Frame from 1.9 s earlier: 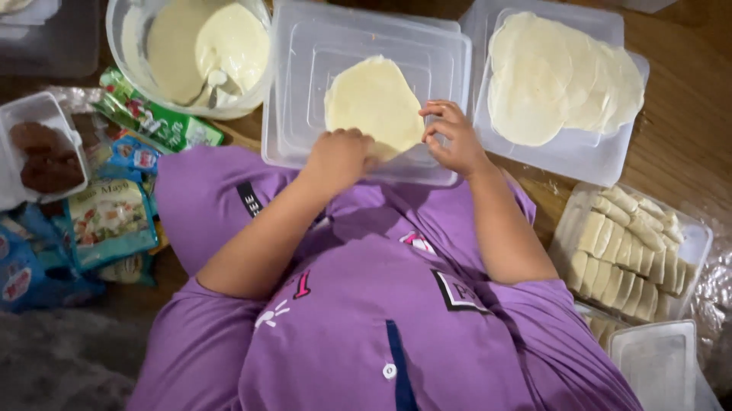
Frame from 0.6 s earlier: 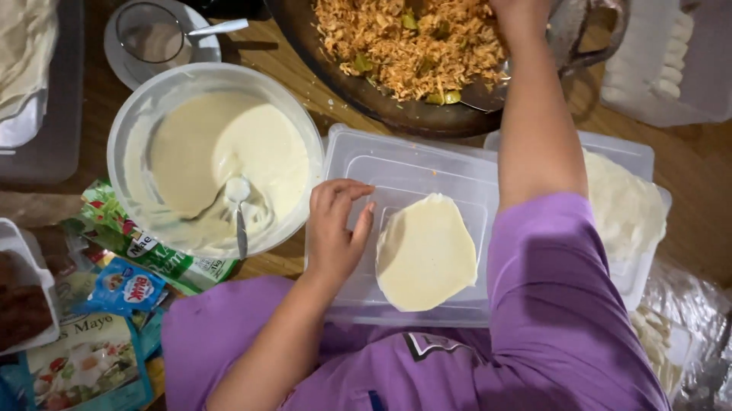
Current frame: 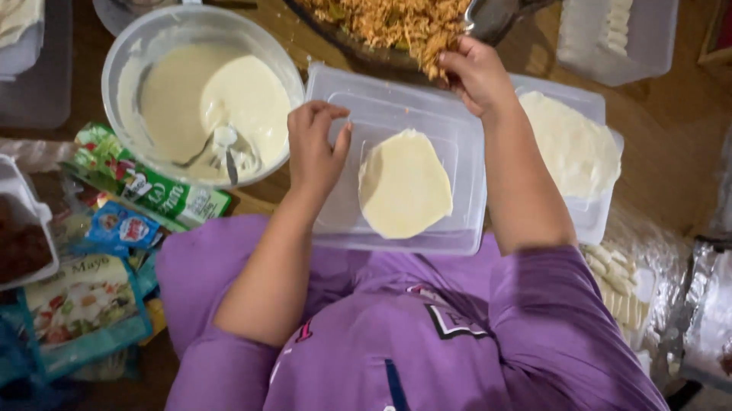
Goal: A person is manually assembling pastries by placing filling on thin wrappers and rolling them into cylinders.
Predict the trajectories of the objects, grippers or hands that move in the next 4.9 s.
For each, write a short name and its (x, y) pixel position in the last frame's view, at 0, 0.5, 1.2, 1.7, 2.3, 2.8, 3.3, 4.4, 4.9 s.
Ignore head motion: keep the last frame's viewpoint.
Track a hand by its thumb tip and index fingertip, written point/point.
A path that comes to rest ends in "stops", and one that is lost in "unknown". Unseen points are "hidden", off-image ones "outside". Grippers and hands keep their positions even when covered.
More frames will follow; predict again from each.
small metal spoon: (228, 152) (228, 152) (228, 152) (228, 152) (228, 152) (228, 152) (228, 152) (226, 133) (208, 158)
pinch of orange shredded filling: (436, 57) (409, 193) (420, 194) (419, 190) (399, 195) (401, 194) (407, 197) hidden (398, 196)
left hand: (347, 125)/(346, 113) (396, 197)/(390, 188) (399, 192)/(395, 173) (407, 198)/(403, 193) (383, 212)/(383, 183) (371, 199)/(378, 180) (388, 202)/(390, 186) (388, 184)/(385, 173) (390, 189)/(387, 165)
right hand: (439, 59)/(437, 51) (421, 198)/(415, 183) (436, 194)/(439, 187) (433, 191)/(434, 182) (436, 105)/(441, 99) (431, 180)/(420, 169) (400, 206)/(400, 187) (249, 132)/(244, 146) (217, 159)/(212, 167)

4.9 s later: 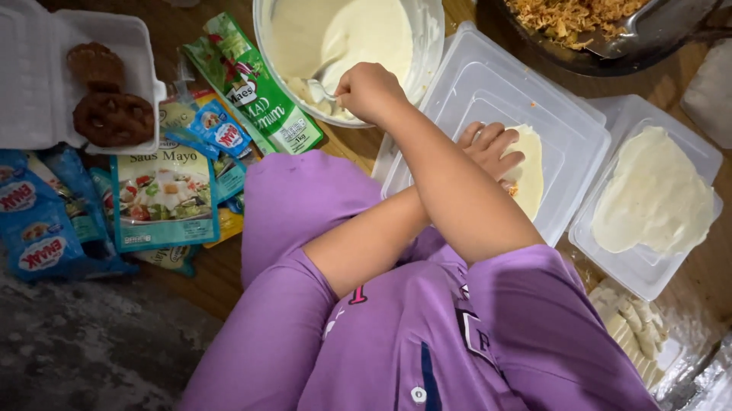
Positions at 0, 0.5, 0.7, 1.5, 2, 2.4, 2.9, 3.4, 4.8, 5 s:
thin round pastry wrapper: (524, 171) (524, 171) (524, 171) (524, 171) (524, 171) (524, 171) (514, 182) (522, 170) (532, 183) (534, 179)
small metal spoon: (328, 94) (339, 69) (433, 102) (591, 185) (366, 67) (376, 83) stops
left hand: (506, 185)/(513, 159) (515, 166)/(511, 150) (508, 145)/(513, 128) (496, 150)/(501, 131) (484, 151)/(483, 128) (476, 203)/(487, 198) (480, 216)/(473, 206) (495, 175)/(484, 168) (509, 215)/(515, 207) (509, 221)/(521, 201)
right hand: (349, 98)/(339, 104) (365, 89)/(356, 89) (464, 135)/(457, 125) (608, 216)/(606, 206) (397, 82)/(385, 83) (535, 140)/(529, 134) (508, 239)/(514, 237) (506, 206)/(521, 190) (550, 226)/(554, 224) (542, 216)/(546, 213)

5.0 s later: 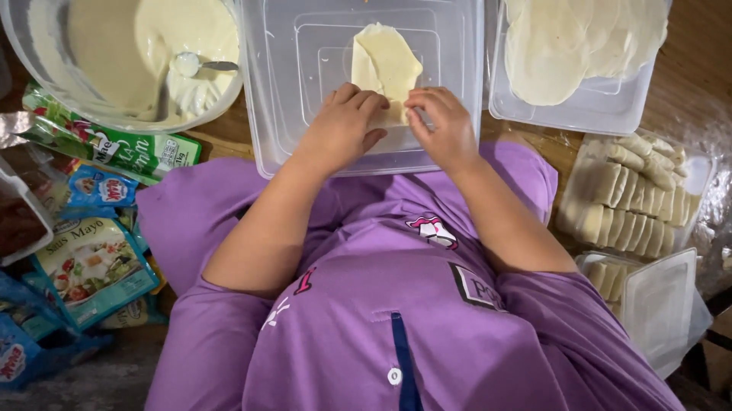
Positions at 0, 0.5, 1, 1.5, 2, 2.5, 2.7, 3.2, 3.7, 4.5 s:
thin round pastry wrapper: (387, 75) (378, 76) (383, 78) (384, 80) (381, 73) (383, 73) (384, 71) (389, 53) (393, 44) outside
left hand: (380, 132)/(381, 106) (369, 136)/(366, 105) (369, 131)/(369, 108) (375, 137)/(378, 98) (378, 142)/(388, 114) (367, 119)/(366, 95) (367, 99)/(360, 85) (368, 64)/(364, 51) (372, 61)/(368, 38) (380, 32)/outside
right hand: (408, 109)/(407, 105) (389, 118)/(384, 104) (383, 130)/(383, 106) (406, 100)/(399, 84) (393, 79)/(398, 78) (379, 124)/(386, 105) (392, 111)/(394, 92) (405, 68)/(401, 56) (400, 76)/(394, 46) (411, 30)/outside

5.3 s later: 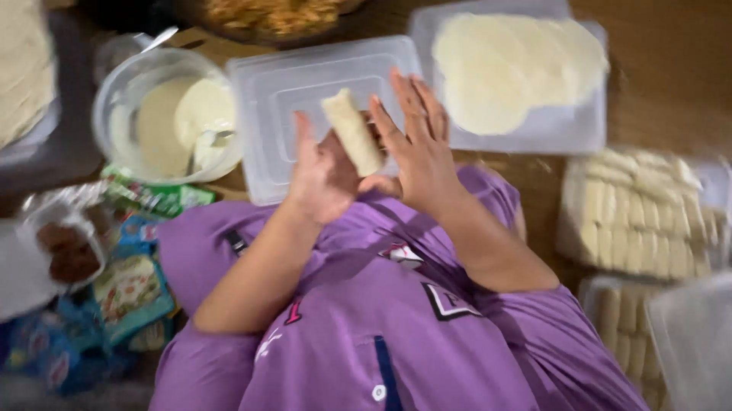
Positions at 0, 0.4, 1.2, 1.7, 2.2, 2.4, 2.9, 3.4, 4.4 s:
thin round pastry wrapper: (353, 134) (546, 200) hidden hidden hidden hidden hidden hidden hidden
left hand: (297, 114)/(369, 114) (488, 209)/(505, 234) (410, 190)/(403, 186) (389, 203)/(385, 192) (272, 212)/(267, 201) (268, 204)/(264, 190) stops
right hand: (355, 194)/(372, 97) (548, 202)/(554, 179) unknown

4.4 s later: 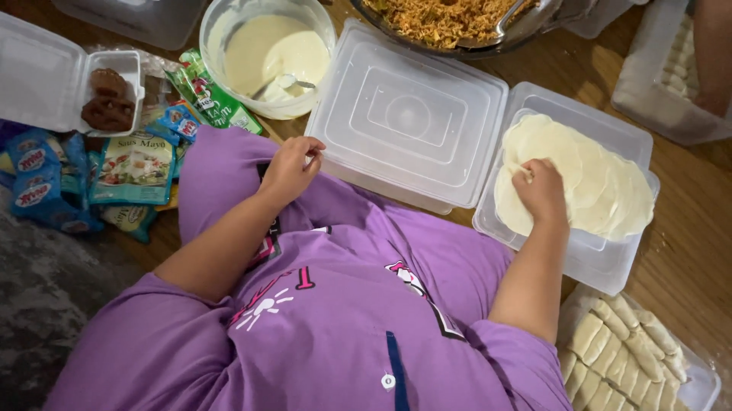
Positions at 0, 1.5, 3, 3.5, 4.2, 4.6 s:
thin round pastry wrapper: (528, 188) (419, 200) (377, 226) (369, 229) (410, 91) (402, 125)
left hand: (317, 159)/(322, 149) (403, 185)/(407, 179) (378, 220)/(378, 209) (368, 209)/(355, 214) (388, 117)/(384, 112) (364, 175)/(373, 149)
right hand: (518, 175)/(522, 172) (452, 218)/(461, 208) (394, 210)/(393, 207) (397, 224)/(396, 230) (430, 129)/(429, 128) (402, 179)/(404, 168)

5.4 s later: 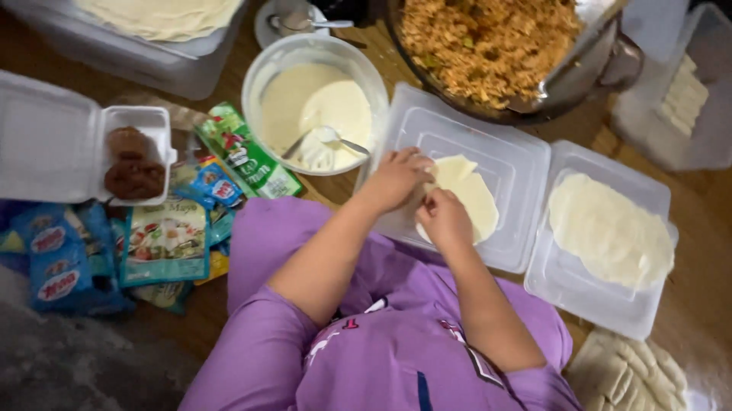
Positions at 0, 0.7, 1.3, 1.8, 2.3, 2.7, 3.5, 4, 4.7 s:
thin round pastry wrapper: (460, 200) (472, 251) (470, 159) (451, 190) stops
pinch of orange shredded filling: hidden hidden hidden hidden hidden hidden (471, 186) (458, 199) (453, 195)
left hand: (415, 187)/(429, 182) (467, 240)/(461, 237) (453, 188)/(448, 185) (437, 195)/(443, 179) (416, 132)/(417, 115) (417, 139)/(420, 126) (422, 156)/(425, 145) (448, 209)/(456, 173) (440, 214)/(449, 177)
right hand: (421, 209)/(428, 204) (494, 265)/(488, 256) (497, 201)/(495, 197) (478, 217)/(481, 208) (492, 69)/(501, 49) (481, 89)/(482, 81) (463, 188)/(466, 173) (480, 188)/(478, 177) (448, 210)/(463, 188)

